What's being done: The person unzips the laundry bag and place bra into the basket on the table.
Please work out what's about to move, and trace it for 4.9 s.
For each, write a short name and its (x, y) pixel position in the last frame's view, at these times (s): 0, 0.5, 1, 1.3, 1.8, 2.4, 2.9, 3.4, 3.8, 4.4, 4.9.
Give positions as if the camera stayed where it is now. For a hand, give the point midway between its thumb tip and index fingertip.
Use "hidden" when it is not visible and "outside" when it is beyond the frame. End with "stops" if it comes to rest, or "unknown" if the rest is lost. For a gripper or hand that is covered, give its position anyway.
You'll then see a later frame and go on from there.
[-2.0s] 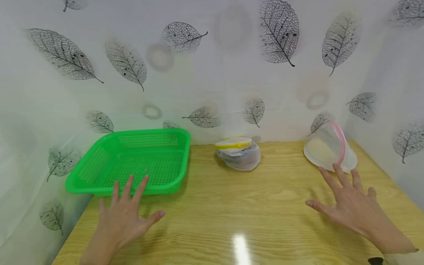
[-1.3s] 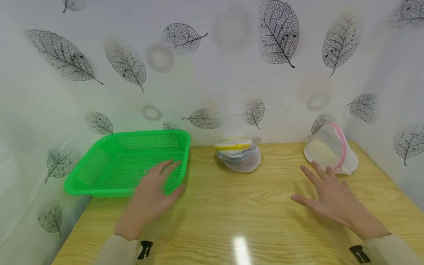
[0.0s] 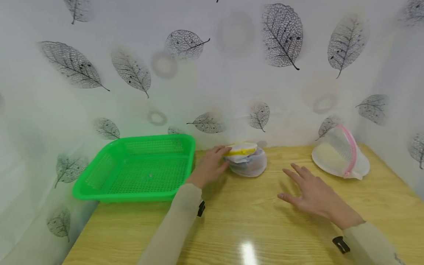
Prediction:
white mesh laundry bag with yellow zipper: (246, 159) (243, 164) (248, 171) (247, 176) (252, 185) stops
left hand: (230, 155) (245, 174) (254, 166) (255, 166) (263, 181) (265, 186) (267, 186) (264, 191) stops
right hand: (281, 182) (281, 179) (283, 176) (281, 173) (274, 170) (273, 176) (274, 178) (274, 177) (273, 177) (275, 179) (276, 180)

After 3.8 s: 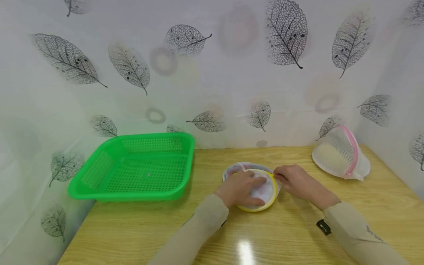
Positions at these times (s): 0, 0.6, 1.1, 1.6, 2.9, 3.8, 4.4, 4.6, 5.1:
right hand: (274, 178) (276, 179) (276, 181) (276, 182) (280, 187) (282, 193) stops

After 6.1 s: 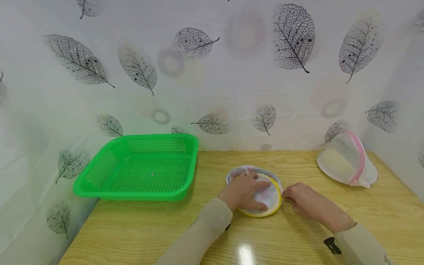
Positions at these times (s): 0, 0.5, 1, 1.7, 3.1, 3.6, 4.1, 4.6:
right hand: (288, 203) (286, 199) (280, 183) (282, 182) (286, 186) (288, 186) (288, 187) (291, 190)

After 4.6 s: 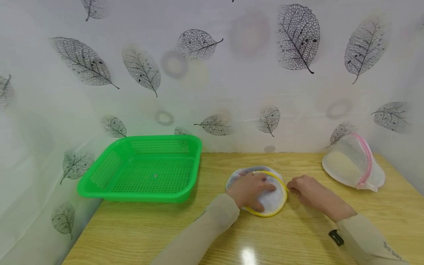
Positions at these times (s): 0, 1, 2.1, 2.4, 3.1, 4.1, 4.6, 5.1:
right hand: (295, 192) (296, 197) (295, 199) (295, 200) (294, 201) stops

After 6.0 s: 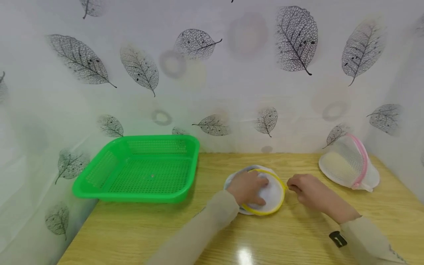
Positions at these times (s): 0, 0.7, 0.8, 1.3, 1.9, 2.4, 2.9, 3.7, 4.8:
white mesh laundry bag with yellow zipper: (256, 191) (256, 192) (256, 192) (256, 192) (260, 197) (257, 198) stops
left hand: (266, 195) (264, 195) (265, 196) (264, 196) (259, 201) (263, 201) stops
right hand: (291, 190) (290, 197) (290, 198) (290, 202) (285, 181) (278, 181) (280, 185) (282, 188) (287, 194)

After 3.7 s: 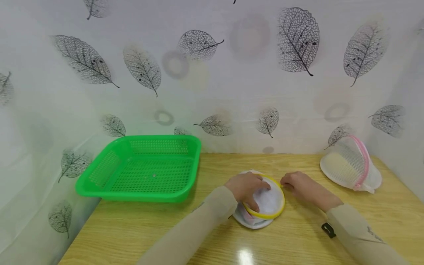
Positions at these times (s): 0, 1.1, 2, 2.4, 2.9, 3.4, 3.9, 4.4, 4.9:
right hand: (283, 188) (288, 195) (287, 195) (289, 198) (290, 199) (291, 201) stops

